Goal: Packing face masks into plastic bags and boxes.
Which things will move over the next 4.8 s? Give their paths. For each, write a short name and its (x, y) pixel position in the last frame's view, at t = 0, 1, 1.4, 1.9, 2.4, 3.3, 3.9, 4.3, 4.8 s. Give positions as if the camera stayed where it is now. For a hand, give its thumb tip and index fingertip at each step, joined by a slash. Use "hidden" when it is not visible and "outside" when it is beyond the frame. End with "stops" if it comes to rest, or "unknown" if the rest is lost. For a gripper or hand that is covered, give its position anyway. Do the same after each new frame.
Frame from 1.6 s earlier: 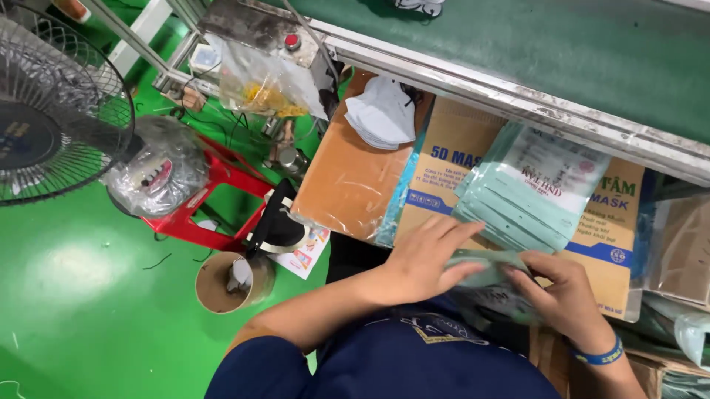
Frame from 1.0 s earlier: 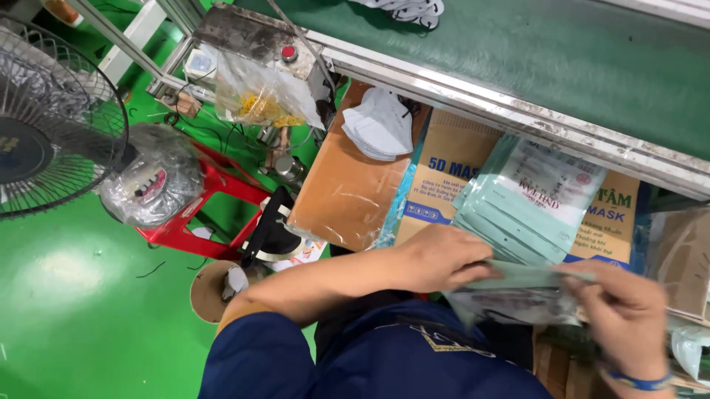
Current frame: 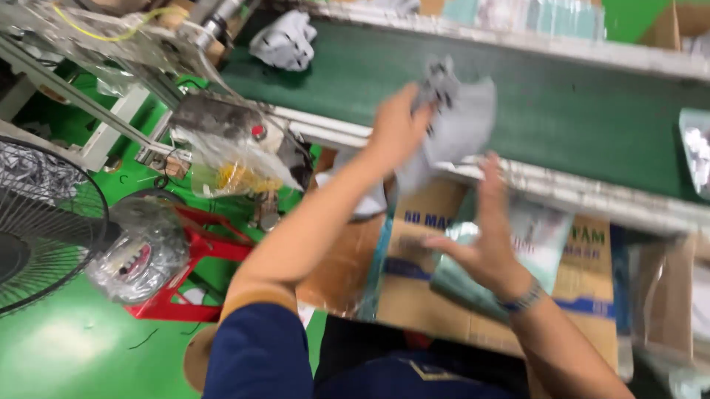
bunch of grey face masks: (449, 122) (350, 345) (343, 364) (369, 369) outside outside outside outside (336, 390)
single grey face mask: hidden hidden hidden hidden (370, 319) (361, 313) (355, 325) (358, 318) hidden
left hand: (432, 106)/(423, 101) (372, 309)/(369, 277) (369, 323)/(361, 277) (378, 321)/(373, 320) (360, 330)/(360, 317) (322, 281)/(333, 292) (308, 296)/(325, 296) (317, 294)/(336, 296) (369, 346)/(368, 285)
right hand: (436, 238)/(488, 166) (385, 327)/(384, 293) (387, 327)/(387, 301) (397, 346)/(398, 310) (434, 373)/(425, 327) outside/(418, 390) outside outside/(421, 393) (387, 337)/(407, 276)

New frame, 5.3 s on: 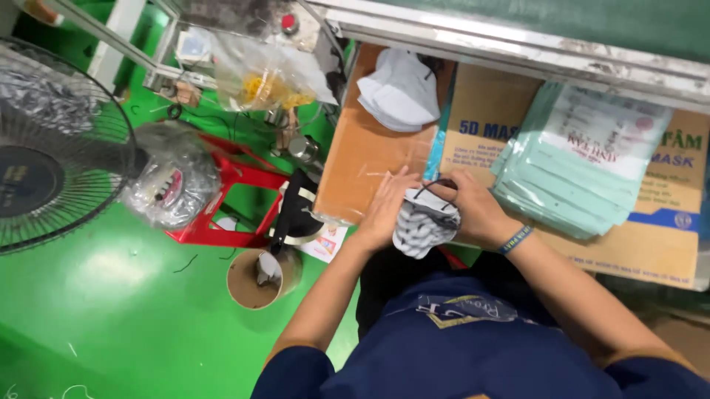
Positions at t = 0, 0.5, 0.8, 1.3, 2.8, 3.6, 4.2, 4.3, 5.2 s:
bunch of grey face masks: (425, 222) (483, 177) (451, 225) (535, 238) (550, 226) (559, 170) (561, 262) (554, 259) hidden
green printed plastic bag: (586, 153) (586, 153) (586, 153) (585, 152) (596, 154) (558, 165) (555, 243) (551, 242) outside
left hand: (418, 211)/(421, 185) (426, 215)/(425, 158) (444, 221)/(442, 194) (527, 236)/(529, 211) (535, 222)/(548, 201) (505, 199)/(520, 190) (543, 242)/(547, 202) (533, 242)/(540, 228) outside
right hand: (435, 227)/(427, 192) (471, 211)/(461, 187) (504, 239)/(501, 214) (569, 183)/(575, 179) (594, 150)/(579, 139) (519, 215)/(522, 188) (575, 236)/(570, 223) (577, 240)/(564, 228) unknown

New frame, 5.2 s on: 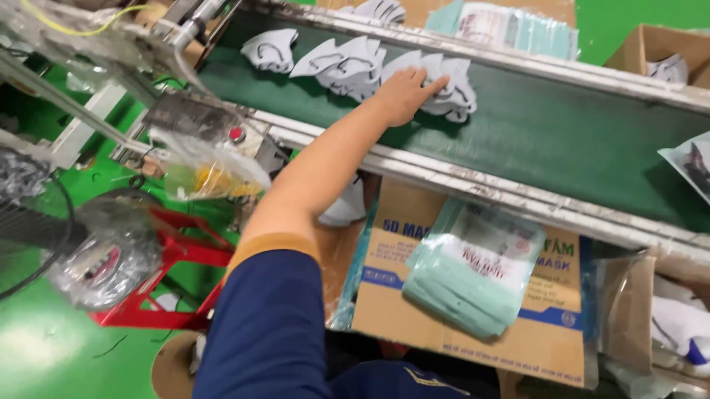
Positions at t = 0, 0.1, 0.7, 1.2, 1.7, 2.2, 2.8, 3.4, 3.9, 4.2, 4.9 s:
bunch of grey face masks: (435, 86) (427, 90) (441, 262) (333, 307) (339, 318) (358, 291) (353, 351) (443, 347) (428, 279) (422, 287) (457, 257)
green printed plastic bag: (479, 264) (479, 264) (479, 264) (479, 264) (479, 264) (479, 264) (479, 264) (483, 259) (531, 269) (484, 272) (463, 255)
left hand: (412, 100)/(446, 74) (415, 101)/(442, 84) (409, 268)/(397, 189) (338, 318)/(326, 261) (346, 309)/(339, 279) (354, 309)/(349, 271) (340, 348)/(354, 322) (436, 330)/(445, 313) (426, 272)/(429, 257) (428, 275)/(426, 264) (432, 269)/(432, 252)

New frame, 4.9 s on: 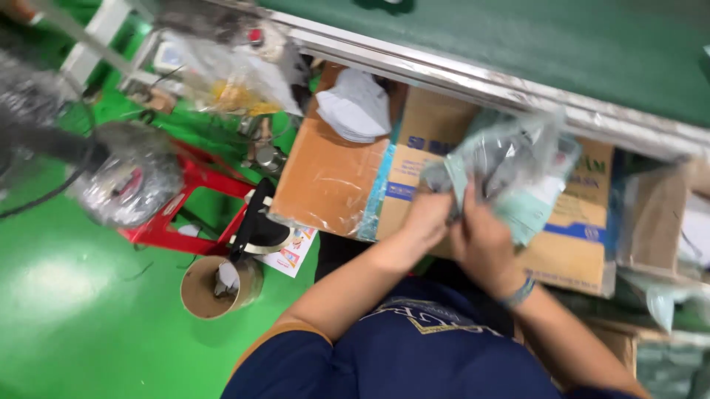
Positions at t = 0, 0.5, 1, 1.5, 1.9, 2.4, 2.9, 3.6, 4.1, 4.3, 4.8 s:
bunch of grey face masks: (494, 164) (485, 294) (479, 275) (534, 246) outside outside hidden hidden hidden hidden hidden
green printed plastic bag: (499, 164) (473, 285) (479, 262) (540, 230) outside outside hidden hidden hidden hidden hidden
bunch of grey face masks: outside outside outside outside outside (543, 44) (405, 227) (362, 222) (384, 204) (386, 219) (460, 260)
left hand: (461, 187)/(461, 171) (476, 293)/(475, 289) (463, 248)/(460, 240) (497, 195)/(490, 169) (450, 18)/outside (518, 83)/(517, 43) (403, 242)/(402, 180) (355, 231)/(352, 200) (363, 237)/(359, 180) (371, 255)/(375, 204) (423, 248)/(435, 233)
right hand: (466, 216)/(478, 177) (474, 272)/(473, 233) (499, 252)/(498, 243) (588, 215)/(586, 209) outside (485, 134)/(538, 74) (419, 236)/(419, 203) (375, 233)/(375, 209) (388, 228)/(384, 207) (392, 248)/(388, 225) (504, 205)/(508, 199)

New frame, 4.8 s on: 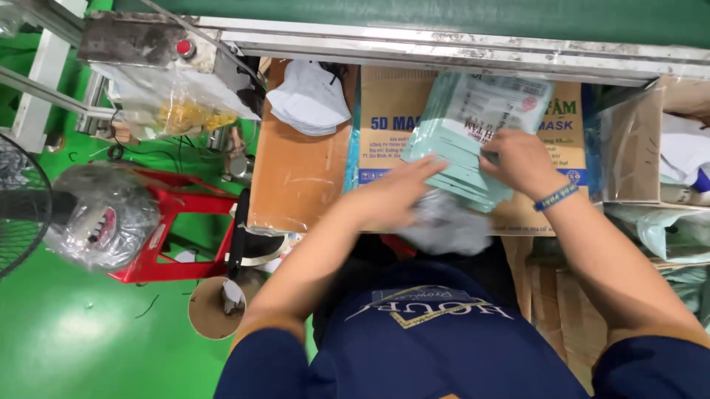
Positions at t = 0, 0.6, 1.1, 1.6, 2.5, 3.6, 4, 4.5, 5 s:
bunch of grey face masks: (446, 224) (466, 221) (468, 218) (440, 155) (464, 216) (504, 178) hidden hidden hidden
green printed plastic bag: (483, 133) (480, 136) (479, 142) (551, 93) (452, 220) (503, 162) hidden hidden hidden
left hand: (410, 220)/(419, 202) (452, 207)/(465, 196) (455, 206)/(467, 189) (426, 147)/(433, 134) (474, 240)/(483, 212) (461, 168)/(465, 137) outside outside (496, 52)/outside
right hand: (482, 159)/(485, 152) (492, 129)/(497, 127) (492, 116)/(479, 115) (476, 136)/(476, 111) (453, 243)/(442, 204) (560, 162)/(559, 153) outside (448, 40)/(443, 17) (504, 51)/(460, 31)

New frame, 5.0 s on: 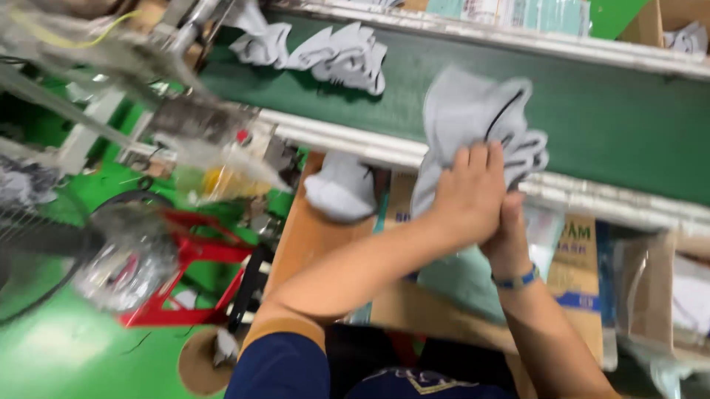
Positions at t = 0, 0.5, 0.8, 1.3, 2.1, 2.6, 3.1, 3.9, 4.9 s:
bunch of grey face masks: (479, 133) outside outside (408, 374) (394, 313) (411, 311) (367, 309) (337, 316) (455, 357)
single grey face mask: hidden hidden hidden (340, 299) (313, 250) hidden hidden hidden hidden
green printed plastic bag: (472, 272) (472, 272) (472, 272) (472, 272) (472, 272) (472, 272) (472, 272) (472, 272) (484, 242)
left hand: (515, 201)/(489, 144) outside/(435, 350) (386, 384)/(388, 340) (330, 317)/(338, 303) (335, 278)/(327, 267) (363, 297)/(363, 290) (366, 312)/(340, 248) (341, 294)/(334, 270) (442, 336)/(437, 297)
right hand: (522, 206)/(483, 167) (445, 374)/(435, 352) outside/(427, 363) (423, 360)/(422, 322) (401, 305)/(402, 275) (420, 303)/(416, 283) (395, 308)/(390, 275) (363, 311)/(352, 274) (476, 269)/(481, 268)

